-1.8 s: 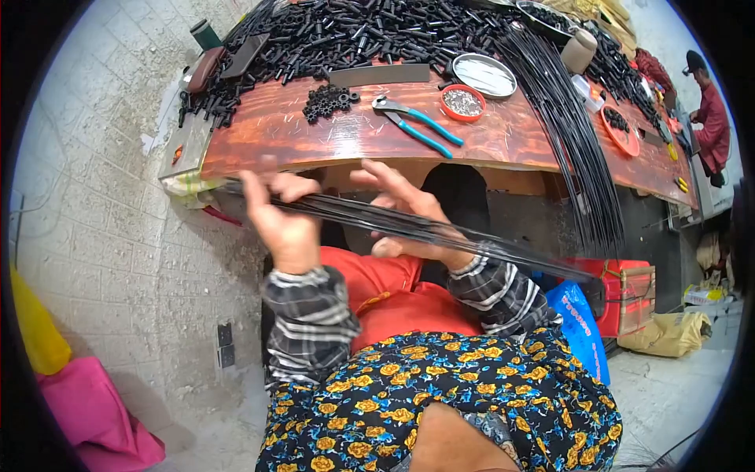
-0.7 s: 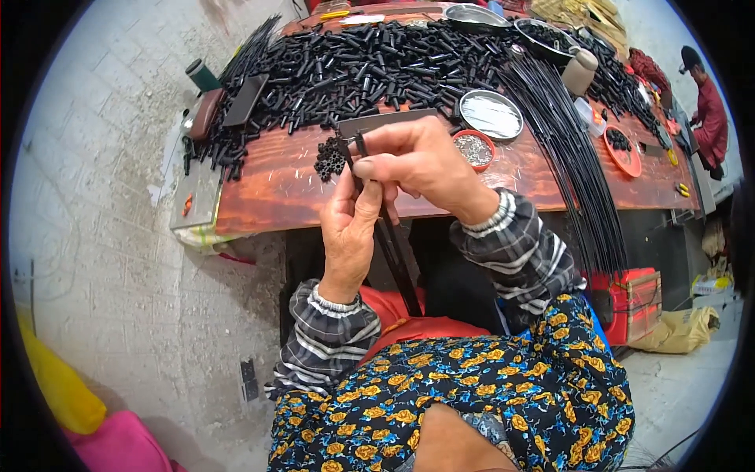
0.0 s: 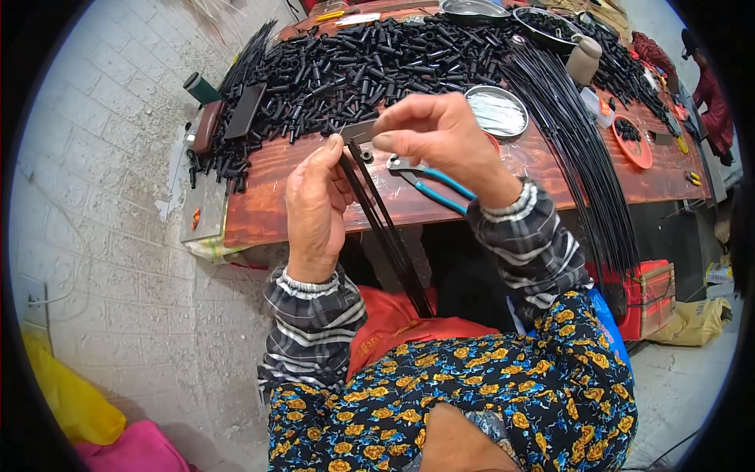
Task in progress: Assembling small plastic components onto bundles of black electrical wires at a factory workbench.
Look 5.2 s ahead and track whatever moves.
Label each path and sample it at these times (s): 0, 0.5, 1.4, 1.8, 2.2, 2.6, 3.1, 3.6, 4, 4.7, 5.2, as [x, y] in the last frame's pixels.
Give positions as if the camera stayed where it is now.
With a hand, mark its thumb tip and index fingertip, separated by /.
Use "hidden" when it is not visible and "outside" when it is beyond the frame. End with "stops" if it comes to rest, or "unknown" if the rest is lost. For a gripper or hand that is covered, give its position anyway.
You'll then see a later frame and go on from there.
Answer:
bundle of thin black rods: [387, 231] [408, 236] [392, 250] [385, 259] [382, 258] [379, 245] [393, 211] [396, 209] [398, 238] [383, 262] [374, 255]
black plastic notched cap: hidden hidden hidden hidden hidden hidden hidden [326, 188] [284, 147] [311, 158] [313, 156]
left hand: [329, 137]/[349, 145] [354, 136]/[375, 148] [351, 175]/[356, 165] [321, 162]/[346, 164] [310, 164]/[331, 168] [334, 159]/[333, 155] [312, 186]/[310, 177] [332, 195]/[324, 184] [277, 151]/[284, 138] [292, 153]/[299, 138] [290, 153]/[298, 140]
right hand: [379, 144]/[376, 136] [396, 131]/[383, 132] [369, 184]/[365, 170] [359, 181]/[363, 193] [352, 188]/[354, 187] [350, 168]/[339, 166] [380, 133]/[370, 133] [384, 131]/[376, 138] [380, 165]/[369, 166] [328, 196]/[332, 200] [322, 185]/[340, 188]

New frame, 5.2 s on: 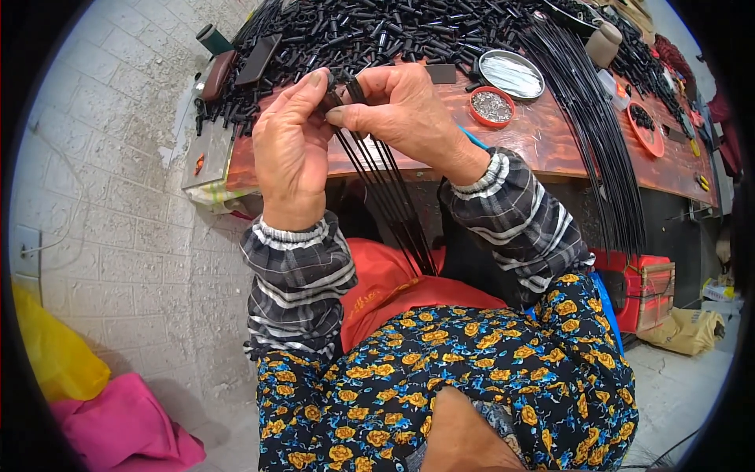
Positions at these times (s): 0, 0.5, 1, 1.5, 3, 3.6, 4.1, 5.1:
bundle of thin black rods: [383, 189] [393, 184] [394, 179] [401, 187] [392, 193] [404, 180] [411, 179] [401, 152]
black plastic notched cap: [330, 85] [342, 86] [339, 84] [344, 92] [338, 99] [378, 77] [388, 75] [371, 71]
left hand: [307, 79]/[316, 69] [322, 80]/[338, 73] [334, 90]/[340, 70] [333, 97]/[347, 72] [335, 104]/[339, 71] [357, 88]/[358, 82] [372, 93]/[372, 93] [387, 88]/[400, 65]
right hand: [337, 112]/[354, 118] [347, 113]/[364, 111] [361, 93]/[365, 118] [356, 108]/[375, 130] [350, 120]/[359, 132] [376, 94]/[393, 115] [396, 103]/[409, 120] [383, 174]/[379, 170]

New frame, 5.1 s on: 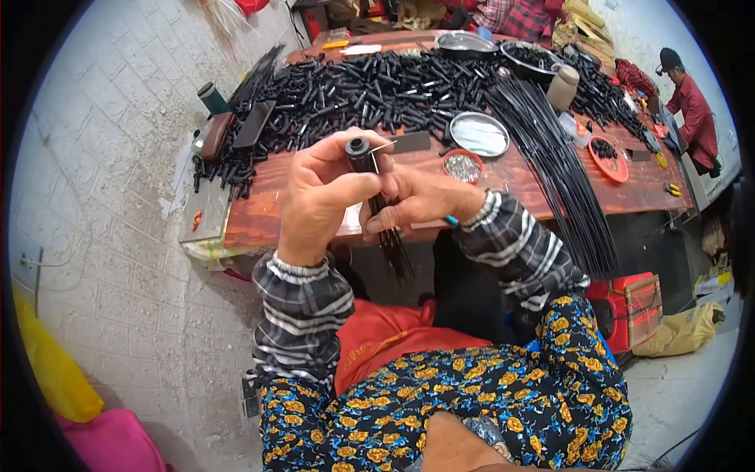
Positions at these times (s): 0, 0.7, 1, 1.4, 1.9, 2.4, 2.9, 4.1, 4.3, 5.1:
bundle of thin black rods: [382, 212] [385, 255] [363, 264] [352, 269] [366, 273] [375, 280] [373, 275] [384, 262] [390, 271] [378, 273]
black plastic notched cap: [357, 147] [368, 203] [334, 226] [321, 234] [340, 233] [358, 257] [368, 265] [377, 250] [377, 245] [354, 224]
teal-handled pliers: [449, 218] [449, 218] [406, 185] [411, 192] [383, 226] [405, 240] [420, 246] [429, 245] [427, 247] [402, 220]
left hand: [370, 162]/[379, 142] [354, 204]/[378, 209] [322, 231]/[351, 228] [311, 236]/[337, 236] [326, 235]/[348, 210] [359, 264]/[370, 230] [398, 274]/[387, 234] [409, 265]/[403, 232] [358, 227]/[400, 227] [329, 204]/[376, 206]
right hand: [368, 232]/[364, 229] [399, 204]/[396, 196] [417, 213]/[423, 184] [420, 200]/[412, 196] [407, 241]/[387, 208] [436, 268]/[415, 254] [445, 261]/[421, 239] [463, 282]/[445, 257] [459, 276]/[448, 267] [432, 230]/[410, 194]

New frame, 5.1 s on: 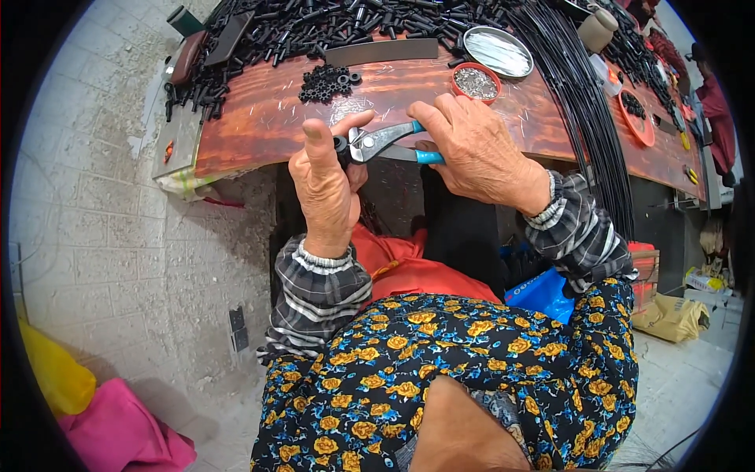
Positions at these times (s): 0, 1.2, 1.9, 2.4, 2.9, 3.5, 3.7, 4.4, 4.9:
bundle of thin black rods: [367, 208] [348, 182] [379, 182] [393, 179] [391, 196] [395, 193] [395, 197] [410, 194] [415, 191]
black plastic notched cap: [339, 145] [302, 148] [345, 128] [364, 124] [358, 143] [378, 138] [377, 145] [395, 134] [378, 139]
teal-handled pliers: [401, 142] [443, 77] [445, 65] [441, 63] [438, 70] [451, 68] [458, 67] [491, 80] [476, 107]
left hand: [304, 120]/[369, 122] [262, 147]/[326, 118] [337, 132]/[364, 130] [359, 127]/[383, 133] [351, 144]/[375, 147] [376, 139]/[395, 143] [373, 148]/[393, 152] [398, 135]/[410, 120] [417, 143]/[406, 121]
right hand: [438, 156]/[414, 110] [437, 108]/[452, 102] [462, 81]/[471, 82] [457, 82]/[467, 81] [451, 86]/[454, 85] [472, 80]/[468, 79] [473, 81]/[470, 81] [451, 99]/[450, 88] [426, 133]/[425, 121]

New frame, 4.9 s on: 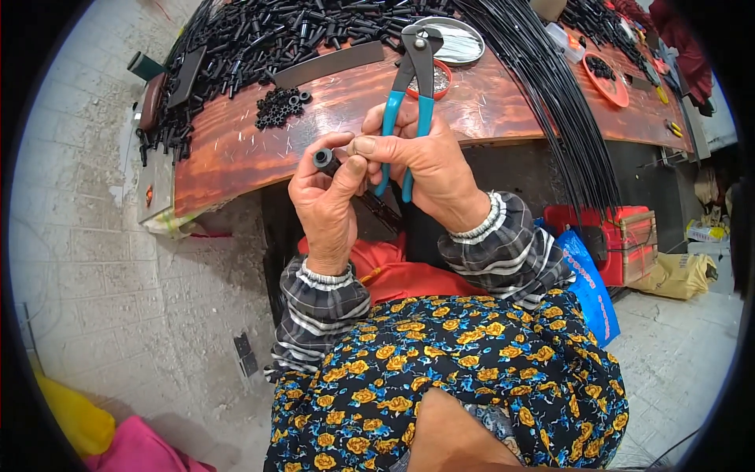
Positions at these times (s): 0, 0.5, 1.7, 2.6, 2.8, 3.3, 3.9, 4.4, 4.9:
bundle of thin black rods: [368, 201] [369, 199] [377, 198] [377, 201] [379, 201] [383, 206] [351, 216] [349, 221] [346, 228]
black plastic notched cap: [322, 157] [324, 154] [345, 151] [347, 153] [349, 151] [355, 154] [295, 180] [299, 182] [295, 189]
teal-handled pliers: [410, 104] [411, 98] [411, 99] [425, 99] [431, 102] [415, 129] [389, 159] [358, 157] [358, 172]
left hand: [360, 153]/[349, 132] [356, 155]/[350, 134] [311, 141]/[358, 115] [307, 144]/[358, 121] [311, 143]/[361, 121] [320, 146]/[365, 119] [258, 162]/[330, 141] [262, 164]/[334, 151] [259, 174]/[329, 163]
right hand: [362, 143]/[363, 130] [373, 138]/[372, 132] [368, 140]/[362, 135] [373, 141]/[374, 135] [378, 139]/[381, 132] [386, 151]/[387, 142] [404, 164]/[413, 151] [392, 145]/[368, 124] [381, 167]/[385, 153]

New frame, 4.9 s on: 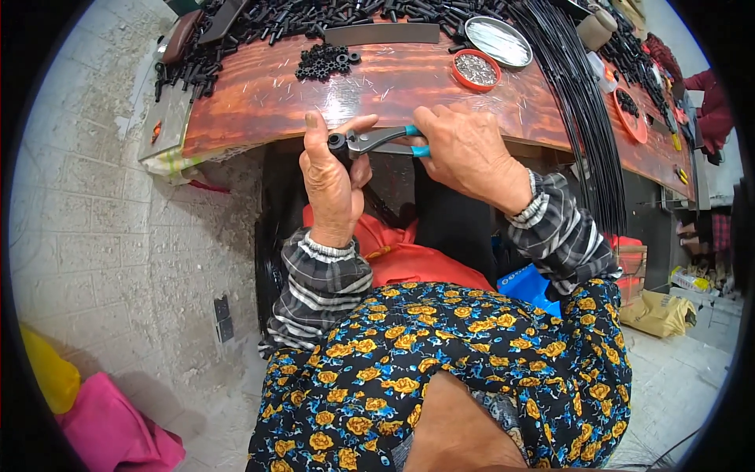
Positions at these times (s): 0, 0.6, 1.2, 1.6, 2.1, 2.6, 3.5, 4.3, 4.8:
bundle of thin black rods: [372, 196] [367, 199] [288, 164] [173, 252] [255, 216] [260, 241] hidden hidden hidden
black plastic notched cap: [336, 142] [333, 141] [187, 137] [46, 278] hidden hidden hidden hidden hidden
teal-handled pliers: [403, 140] [406, 135] [430, 72] [424, 79] stops
bundle of thin black rods: hidden hidden hidden hidden hidden hidden [555, 61] [633, 41] [618, 57]
left hand: [304, 116]/[374, 125] [300, 114]/[376, 127] [144, 159]/[201, 98] [38, 309]/[31, 242] [221, 238]/[235, 238] [287, 264]/[286, 269] [308, 275]/[312, 273] [295, 161]/[296, 149] [334, 142]/[340, 132]
right hand: [423, 142]/[431, 128] [426, 138]/[444, 126] [448, 93]/[446, 81] [551, 73]/[562, 72] [576, 84]/[595, 81] [580, 89]/[596, 87] [597, 88]/[595, 85] [639, 28]/[634, 29] unknown

